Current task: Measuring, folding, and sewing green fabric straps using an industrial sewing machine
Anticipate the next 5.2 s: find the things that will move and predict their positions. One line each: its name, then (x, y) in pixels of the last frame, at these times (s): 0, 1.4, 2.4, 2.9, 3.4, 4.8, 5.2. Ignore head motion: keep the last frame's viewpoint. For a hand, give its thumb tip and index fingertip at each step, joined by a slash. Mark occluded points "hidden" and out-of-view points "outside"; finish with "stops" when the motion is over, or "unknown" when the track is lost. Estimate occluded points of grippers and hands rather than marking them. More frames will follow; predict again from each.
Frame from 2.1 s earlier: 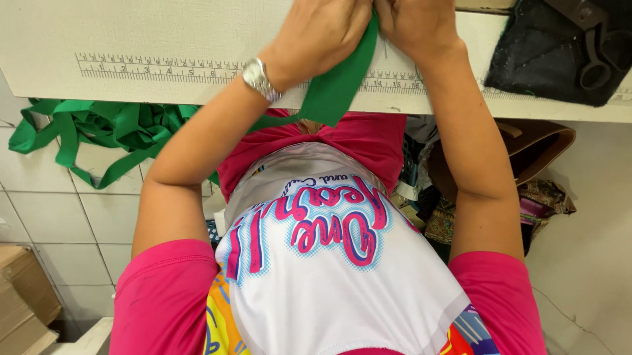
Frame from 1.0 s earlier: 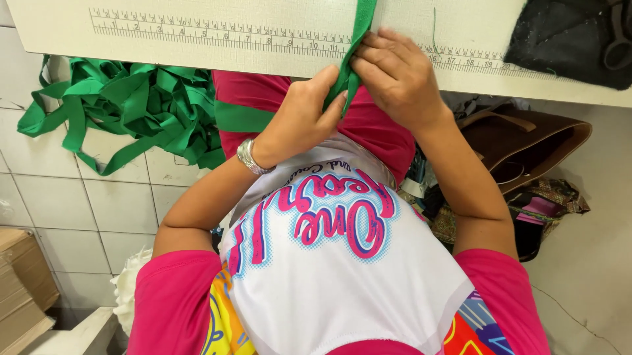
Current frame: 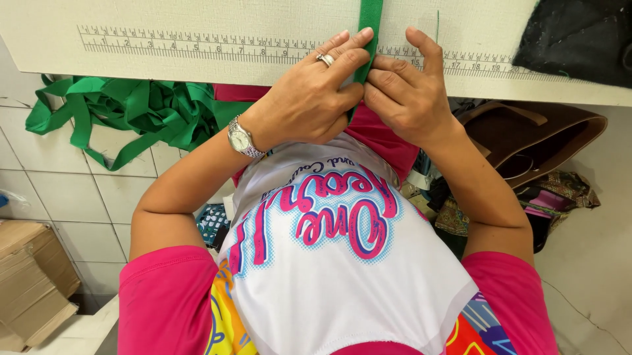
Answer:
green fabric strap: (367, 39) (365, 25) (381, 15) (377, 12) (365, 30) (384, 10) (387, 17)
green fabric strap: (233, 139) (233, 139) (233, 139) (233, 139) (318, 127) (335, 127) (335, 127)
left hand: (345, 101)/(350, 94) (351, 99)/(358, 84) outside (370, 45)/(373, 15) (309, 147)/(303, 156) (379, 32)/(387, 30) (375, 23)/(371, 32)
right hand: (364, 73)/(372, 91) (368, 81)/(366, 94) outside/(406, 11) unknown

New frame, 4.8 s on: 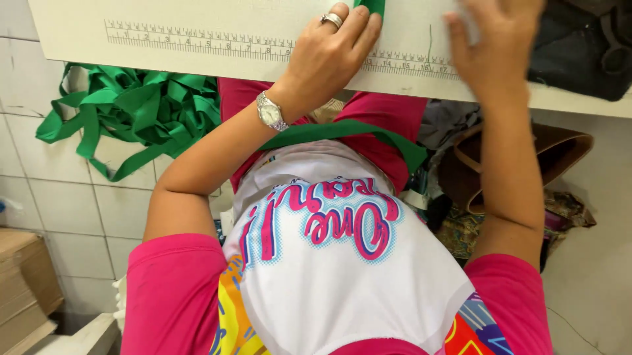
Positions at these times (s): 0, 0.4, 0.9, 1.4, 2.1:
left hand: (366, 23)/(373, 22) (363, 15)/(360, 25) (353, 24)/(356, 26) (359, 12)/outside outside
right hand: (434, 14)/outside (383, 22)/(380, 0) (380, 38)/(363, 15) (379, 41)/(357, 28) (376, 27)/(357, 17)

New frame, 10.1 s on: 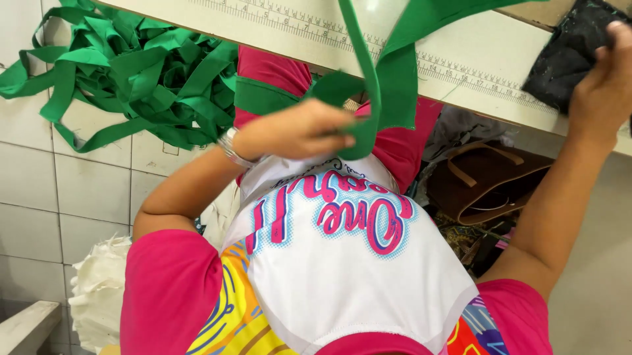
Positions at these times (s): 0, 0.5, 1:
green fabric strap: (367, 123) (384, 76) (470, 95)
left hand: (349, 136)/(334, 135) (401, 134)/(376, 117) (411, 169)/(428, 164)
right hand: (600, 54)/(599, 26) (499, 12)/(479, 48) (525, 102)/(468, 76)

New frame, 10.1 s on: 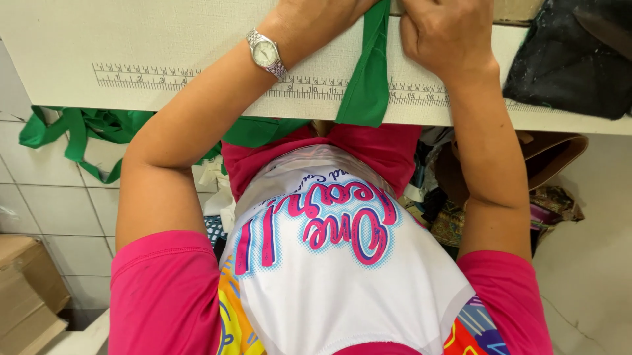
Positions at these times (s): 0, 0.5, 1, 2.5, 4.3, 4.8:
green fabric strap: (367, 74) (364, 76) (373, 85) (355, 73) (327, 117) (329, 119)
right hand: (423, 7)/(417, 15) (412, 17)/(401, 6) (434, 11)/(443, 32) (355, 121)/(356, 127) (368, 69)/(391, 51) (350, 109)/(340, 103)

